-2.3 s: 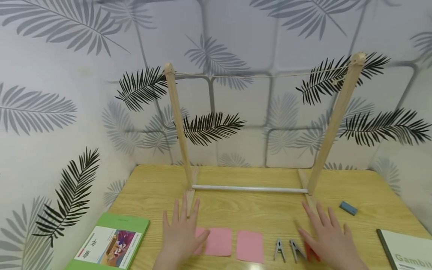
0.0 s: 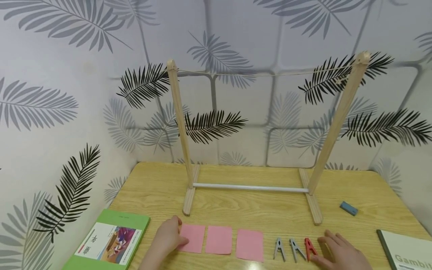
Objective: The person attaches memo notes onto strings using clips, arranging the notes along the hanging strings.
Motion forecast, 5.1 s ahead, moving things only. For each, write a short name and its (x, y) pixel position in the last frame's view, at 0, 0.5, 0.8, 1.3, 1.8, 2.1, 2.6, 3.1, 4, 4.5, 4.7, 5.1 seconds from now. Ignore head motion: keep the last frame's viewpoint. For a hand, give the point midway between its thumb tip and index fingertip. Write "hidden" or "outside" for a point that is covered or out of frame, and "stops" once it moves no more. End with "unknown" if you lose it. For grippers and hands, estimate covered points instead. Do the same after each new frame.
pink memo note: (192, 238) (192, 238) (192, 239) (191, 239) (191, 238) (189, 237) (187, 233) (187, 229) (192, 216) (193, 212) (193, 208) (197, 196)
red clothespin: (310, 248) (311, 249) (312, 249) (312, 249) (312, 249) (313, 248) (313, 239) (310, 227) (305, 205) (299, 194) (295, 188) (285, 175)
left hand: (189, 224) (189, 225) (187, 224) (186, 223) (185, 224) (185, 222) (183, 221) (184, 216) (187, 202) (187, 197) (187, 194) (190, 183)
right hand: (306, 239) (311, 245) (312, 245) (309, 243) (308, 248) (309, 245) (310, 234) (308, 222) (303, 200) (298, 190) (295, 183) (287, 171)

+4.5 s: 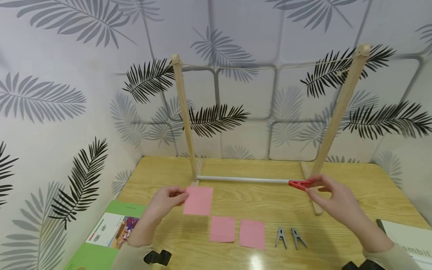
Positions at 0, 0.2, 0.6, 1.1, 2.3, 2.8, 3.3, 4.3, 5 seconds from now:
pink memo note: (198, 201) (199, 198) (202, 186) (204, 171) (202, 144) (205, 135) (207, 124) (212, 106) (212, 100)
red clothespin: (300, 184) (297, 178) (287, 166) (278, 148) (261, 95) (261, 88) (257, 77) (239, 57) (224, 53)
left hand: (192, 189) (192, 186) (195, 175) (196, 162) (193, 139) (196, 130) (198, 120) (202, 103) (203, 99)
right hand: (299, 182) (296, 174) (288, 163) (281, 145) (264, 97) (262, 89) (255, 77) (238, 59) (223, 56)

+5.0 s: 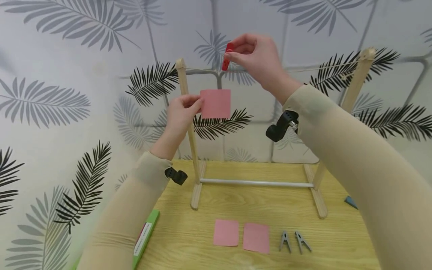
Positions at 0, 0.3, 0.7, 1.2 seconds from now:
red clothespin: (227, 57) (221, 58) (219, 60) (218, 67)
right hand: (226, 60) (221, 61) (218, 63) (217, 68)

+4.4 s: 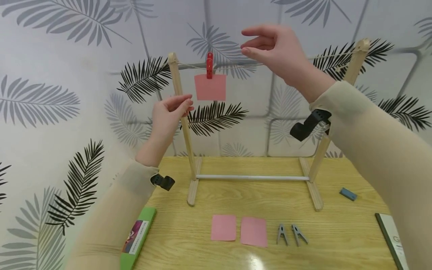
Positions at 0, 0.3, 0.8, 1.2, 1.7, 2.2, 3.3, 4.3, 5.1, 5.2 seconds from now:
left hand: (194, 101) (195, 108) (202, 127) (208, 144) (214, 158) (218, 174) (219, 195) (216, 205) (218, 210) (218, 211)
right hand: (241, 51) (248, 68) (263, 103) (275, 126) (280, 145) (288, 167) (295, 195) (296, 216) (293, 224) (293, 226)

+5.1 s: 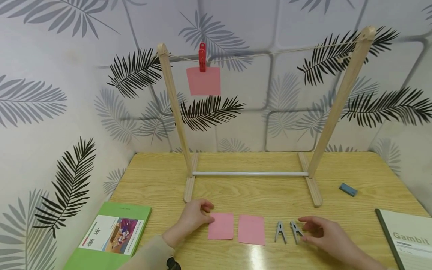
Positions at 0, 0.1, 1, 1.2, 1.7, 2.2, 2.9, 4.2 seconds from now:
pink memo note: (221, 226) (221, 226) (223, 225) (223, 225) (223, 224) (222, 224) (221, 219) (218, 205)
gray clothespin: (296, 231) (296, 231) (297, 230) (296, 229) (296, 229) (297, 228) (300, 224) (303, 210)
left hand: (215, 208) (215, 209) (216, 211) (216, 211) (216, 211) (215, 210) (213, 208) (209, 196)
right hand: (292, 221) (292, 223) (290, 227) (291, 228) (291, 229) (294, 226) (297, 221) (300, 209)

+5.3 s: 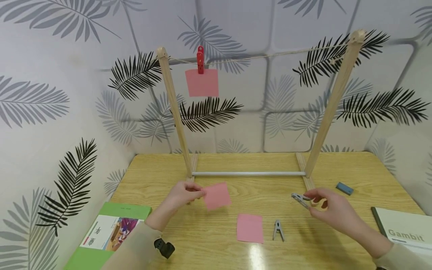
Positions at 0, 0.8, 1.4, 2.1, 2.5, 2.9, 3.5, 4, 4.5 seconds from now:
pink memo note: (217, 196) (218, 189) (219, 188) (221, 183) (222, 179) (225, 175) (224, 173) (226, 170) (241, 162)
gray clothespin: (301, 199) (300, 189) (304, 182) (308, 174) (310, 174) (309, 169) (306, 161) (303, 152) (300, 142)
left hand: (207, 187) (208, 181) (209, 179) (211, 174) (212, 169) (215, 166) (214, 162) (217, 158) (231, 150)
right hand: (299, 197) (299, 187) (304, 180) (308, 170) (306, 165) (303, 162) (301, 157) (301, 147) (297, 137)

